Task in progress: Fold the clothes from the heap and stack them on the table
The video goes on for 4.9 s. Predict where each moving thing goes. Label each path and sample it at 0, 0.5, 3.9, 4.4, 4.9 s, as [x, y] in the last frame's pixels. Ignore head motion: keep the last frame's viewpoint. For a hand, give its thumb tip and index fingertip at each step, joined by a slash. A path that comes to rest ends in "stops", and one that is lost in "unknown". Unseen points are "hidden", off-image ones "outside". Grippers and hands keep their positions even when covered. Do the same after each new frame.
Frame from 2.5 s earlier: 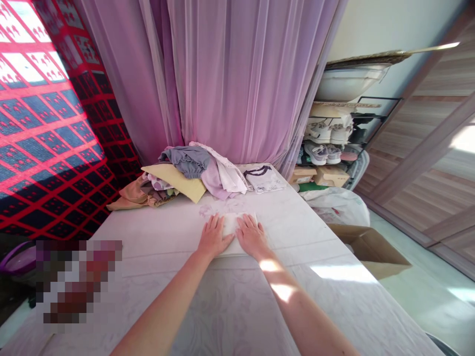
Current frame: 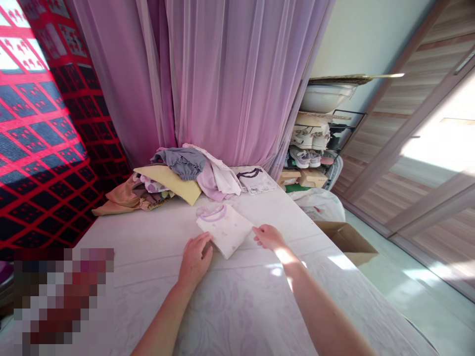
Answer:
folded white shirt with purple collar: [225, 228] [223, 228] [257, 179] stops
left hand: [208, 248]/[214, 239] [209, 251]/[215, 239] [193, 241]/[191, 235] [193, 241]/[192, 235] [192, 238]/[193, 231]
right hand: [250, 229]/[253, 236] [239, 221]/[242, 223] [262, 183]/[273, 180] [251, 190]/[255, 184] [227, 225]/[227, 214]

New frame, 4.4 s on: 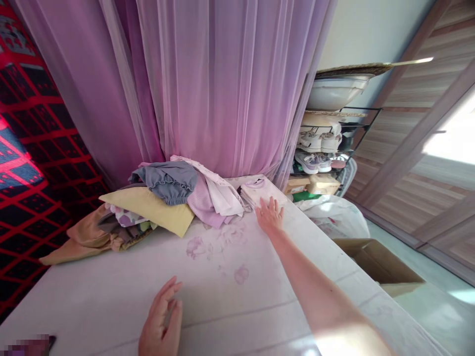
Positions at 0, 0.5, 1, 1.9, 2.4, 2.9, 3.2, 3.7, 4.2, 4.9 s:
white printed shirt with pink collar: [222, 193] [222, 193] [222, 193] [222, 193] [222, 193] [222, 193] [222, 193] [225, 193] [234, 217] [209, 295]
left hand: [179, 304]/[180, 288] [178, 298]/[181, 282] [176, 303]/[186, 287] [172, 306]/[177, 292] [175, 303]/[180, 291] [186, 253]/[200, 238] [208, 208]/[215, 200] [214, 194]/[221, 190] [213, 262]/[223, 262] [181, 301]/[179, 288]
right hand: [257, 209]/[261, 201] [228, 268]/[228, 250] [225, 296]/[217, 285] [239, 265]/[236, 258] [256, 252]/[250, 245] [263, 248]/[259, 242] [263, 247]/[259, 241] [264, 246]/[260, 241] [264, 243]/[258, 236] [254, 249]/[248, 244]

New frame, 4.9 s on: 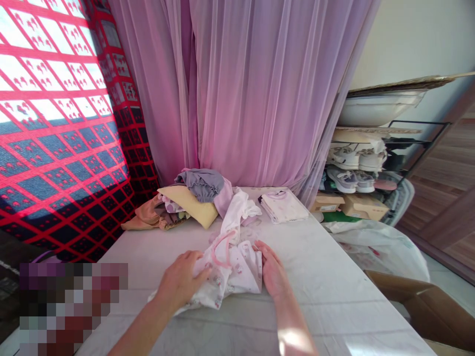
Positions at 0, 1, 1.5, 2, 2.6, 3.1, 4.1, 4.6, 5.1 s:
white printed shirt with pink collar: [223, 271] [223, 280] [223, 280] [223, 280] [218, 282] [206, 209] [213, 296] [208, 292] [208, 277]
plain pale pink garment: [239, 213] [236, 218] [238, 194] [200, 186] stops
left hand: [203, 269]/[202, 261] [221, 234]/[217, 236] [227, 182]/[228, 180] [192, 217]/[187, 211] [181, 299]/[186, 282] [160, 198]/[169, 195] [174, 261]/[180, 261] [186, 240]/[193, 232] [180, 219]/[180, 218]
right hand: [264, 247]/[260, 243] [271, 248]/[267, 243] [272, 247]/[267, 243] [270, 247]/[266, 243] [248, 276]/[251, 282] [262, 190]/[258, 190] [275, 259]/[269, 255] [254, 234]/[255, 238] [257, 216]/[259, 216]

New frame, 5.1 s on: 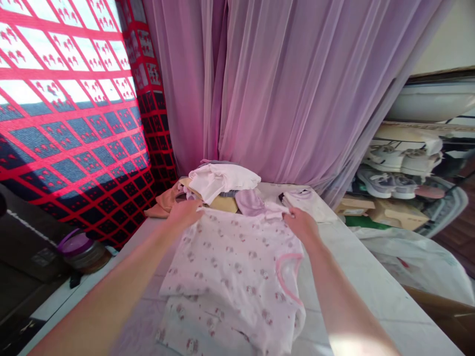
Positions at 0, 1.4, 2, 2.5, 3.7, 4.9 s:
white printed shirt with pink collar: [234, 275] [229, 275] [228, 273] [234, 264] [234, 268] [246, 247]
left hand: [202, 212]/[202, 210] [179, 262]/[182, 260] [201, 223]/[201, 222] [214, 234]/[216, 222] [211, 309]/[212, 311] [251, 225]/[249, 228]
right hand: [282, 215]/[283, 215] [283, 244]/[281, 239] [267, 213]/[267, 215] [273, 229]/[270, 221] [286, 321]/[281, 309] [301, 260]/[296, 265]

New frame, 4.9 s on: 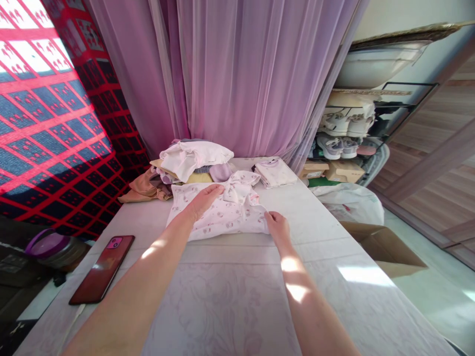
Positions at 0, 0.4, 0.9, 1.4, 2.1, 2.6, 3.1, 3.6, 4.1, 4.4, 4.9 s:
white printed shirt with pink collar: [221, 212] [218, 208] [215, 209] [214, 209] [220, 230] [219, 232] [216, 226] stops
left hand: [221, 191]/[221, 195] [180, 222]/[181, 216] [176, 220]/[172, 221] [172, 225]/[171, 222] [172, 255]/[173, 253] [179, 248]/[174, 254] [174, 237]/[174, 232] [174, 237]/[174, 230] [171, 244]/[169, 230] [169, 249]/[171, 231] [208, 256]/[210, 240]
right hand: [267, 214]/[264, 219] [260, 218]/[263, 209] [254, 200]/[253, 207] [253, 213]/[257, 211] [279, 235]/[274, 226] [250, 209]/[249, 211] [264, 212]/[264, 210] [278, 233]/[274, 226] [275, 232]/[273, 226] [280, 235]/[276, 228] [231, 254]/[227, 240]

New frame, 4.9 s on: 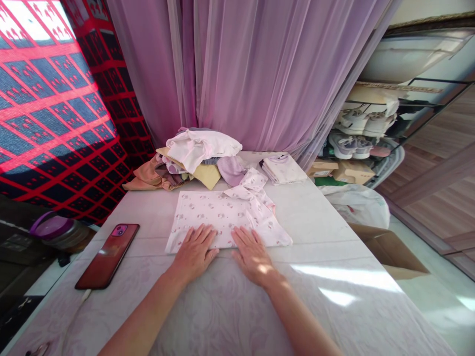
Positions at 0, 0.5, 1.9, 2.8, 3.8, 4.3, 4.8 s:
left hand: [214, 249]/[215, 233] [204, 249]/[204, 232] [246, 224]/[245, 227] [241, 196]/[245, 194] [192, 226]/[195, 232] [178, 235]/[186, 236] [172, 242]/[180, 247]
right hand: [236, 249]/[233, 234] [260, 251]/[256, 231] [278, 221]/[276, 224] [279, 226]/[275, 222] [285, 242]/[277, 241] [285, 244]/[276, 243] [284, 242]/[278, 240]

